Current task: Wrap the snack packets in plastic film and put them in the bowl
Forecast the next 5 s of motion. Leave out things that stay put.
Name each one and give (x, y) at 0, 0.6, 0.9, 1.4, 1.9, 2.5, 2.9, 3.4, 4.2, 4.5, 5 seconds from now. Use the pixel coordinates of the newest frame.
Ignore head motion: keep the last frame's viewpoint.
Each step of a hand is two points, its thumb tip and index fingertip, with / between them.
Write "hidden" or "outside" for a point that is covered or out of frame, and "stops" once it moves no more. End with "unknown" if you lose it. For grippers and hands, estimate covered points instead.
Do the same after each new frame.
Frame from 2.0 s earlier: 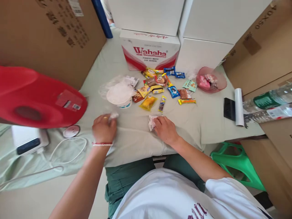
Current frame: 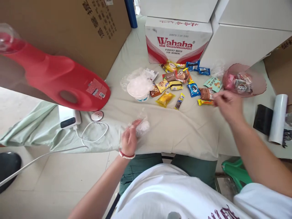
clear plastic film sheet: (142, 127) (151, 154) (152, 163) (178, 159) (176, 156) (172, 152) (173, 142) (174, 133) (171, 136) stops
brown snack packet with white label: (207, 94) (207, 94) (207, 94) (207, 94) (207, 94) (207, 94) (207, 94) (207, 94) (179, 114) (167, 122) (178, 124)
left hand: (134, 127)/(142, 122) (158, 128)/(155, 122) (161, 127)/(157, 126) (161, 126)/(158, 127) (166, 124)/(163, 127) (143, 134)/(147, 130) (162, 126)/(162, 114) (160, 128)/(158, 112) (163, 133)/(158, 112) stops
right hand: (215, 94)/(212, 97) (171, 124)/(170, 124) (176, 128)/(174, 126) (194, 129)/(192, 126) (191, 128)/(189, 126) (192, 119)/(189, 118) (195, 113)/(194, 109) (186, 137)/(182, 128) unknown

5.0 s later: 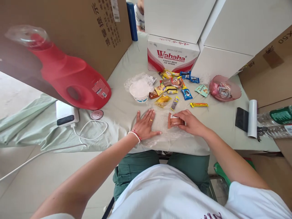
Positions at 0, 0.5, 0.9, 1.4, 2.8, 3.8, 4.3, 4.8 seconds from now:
clear plastic film sheet: (172, 130) (172, 130) (170, 129) (169, 120) (176, 119) (168, 114) (224, 82) (223, 83)
brown snack packet with white label: (175, 120) (169, 122) (169, 122) (169, 122) (171, 120) (166, 115) (223, 83) (223, 84)
left hand: (161, 131)/(156, 112) (152, 124)/(154, 113) (145, 129)/(153, 124) (147, 119)/(147, 122) (169, 123)/(171, 123) (149, 136)/(153, 132) (147, 133)/(149, 128) (146, 132)/(150, 127)
right hand: (179, 126)/(171, 117) (179, 143)/(173, 128) (181, 134)/(176, 134) (179, 116)/(177, 118) (173, 130)/(168, 128) (154, 125)/(156, 117) (233, 85)/(227, 80) unknown

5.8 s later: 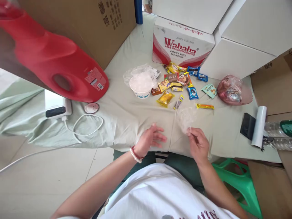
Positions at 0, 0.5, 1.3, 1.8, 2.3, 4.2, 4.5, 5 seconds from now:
clear plastic film sheet: (186, 118) (177, 129) (169, 134) (172, 134) (177, 136) (177, 133) stops
red-brown snack packet: (183, 78) (183, 78) (183, 78) (183, 78) (183, 78) hidden (170, 112) (168, 126)
left hand: (156, 124)/(162, 132) (167, 116)/(164, 118) (148, 110)/(146, 119) (150, 109)/(148, 116) (154, 123)/(155, 125) (154, 133)/(153, 114) (155, 134)/(153, 114) (154, 137)/(151, 117)
right hand: (189, 134)/(186, 132) (196, 139)/(190, 136) (182, 123)/(184, 124) (184, 120)/(188, 121) (184, 119)/(187, 121) unknown

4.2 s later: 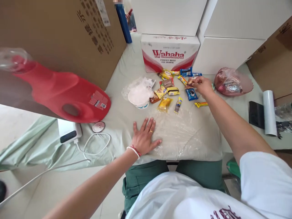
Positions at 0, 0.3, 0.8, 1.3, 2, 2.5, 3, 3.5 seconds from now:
clear plastic film sheet: (178, 134) (178, 134) (178, 134) (178, 134) (168, 137) (171, 137) (160, 134) (175, 135)
red-brown snack packet: hidden (172, 119) (174, 133) (168, 134) (167, 130) (169, 130) (165, 131) (172, 133)
left hand: (161, 142)/(156, 124) (162, 144)/(156, 124) (161, 147)/(155, 128) (151, 150)/(156, 137) (148, 123)/(147, 128) (161, 138)/(163, 133) (145, 128)/(145, 124) (172, 135)/(174, 131)

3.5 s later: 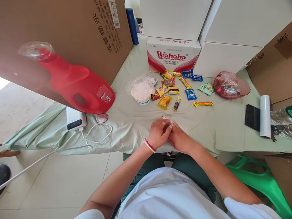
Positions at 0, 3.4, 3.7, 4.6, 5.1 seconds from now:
clear plastic film sheet: (170, 122) (222, 77) stops
red-brown snack packet: (169, 125) (223, 77) stops
white paper bowl with blue print: (141, 94) (141, 94) (141, 94) (141, 94) (146, 109)
wad of crumpled plastic film: (140, 86) (140, 86) (140, 86) (147, 93) (152, 98)
left hand: (169, 127)/(171, 123) (145, 132)/(148, 129) (145, 132)/(148, 129) (141, 123)/(137, 116) (150, 114)/(136, 99)
right hand: (166, 137)/(160, 133) (230, 73)/(233, 71) (183, 72)/(181, 74) unknown

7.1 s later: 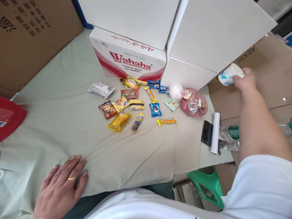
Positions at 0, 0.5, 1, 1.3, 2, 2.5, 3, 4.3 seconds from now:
white paper bowl with blue print: (230, 75) (202, 96) stops
crumpled piece of plastic film: hidden hidden hidden hidden (136, 149) (105, 169) (122, 153) (95, 167)
small scrap of plastic film: hidden hidden hidden hidden (144, 116) (155, 97) (162, 98) (162, 98)
left hand: (88, 174)/(86, 160) (85, 173)/(86, 160) (85, 174)/(86, 162) (85, 175)/(85, 165) (134, 155)/(135, 140) (90, 165)/(103, 157) (116, 158)/(111, 142) (86, 167)/(92, 166)
right hand: (235, 71)/(247, 64) (208, 110)/(208, 109) (180, 101)/(179, 98) (182, 98)/(182, 97) (141, 153)/(141, 153) (161, 100)/(159, 96) (135, 139)/(136, 124) (172, 93)/(181, 87)

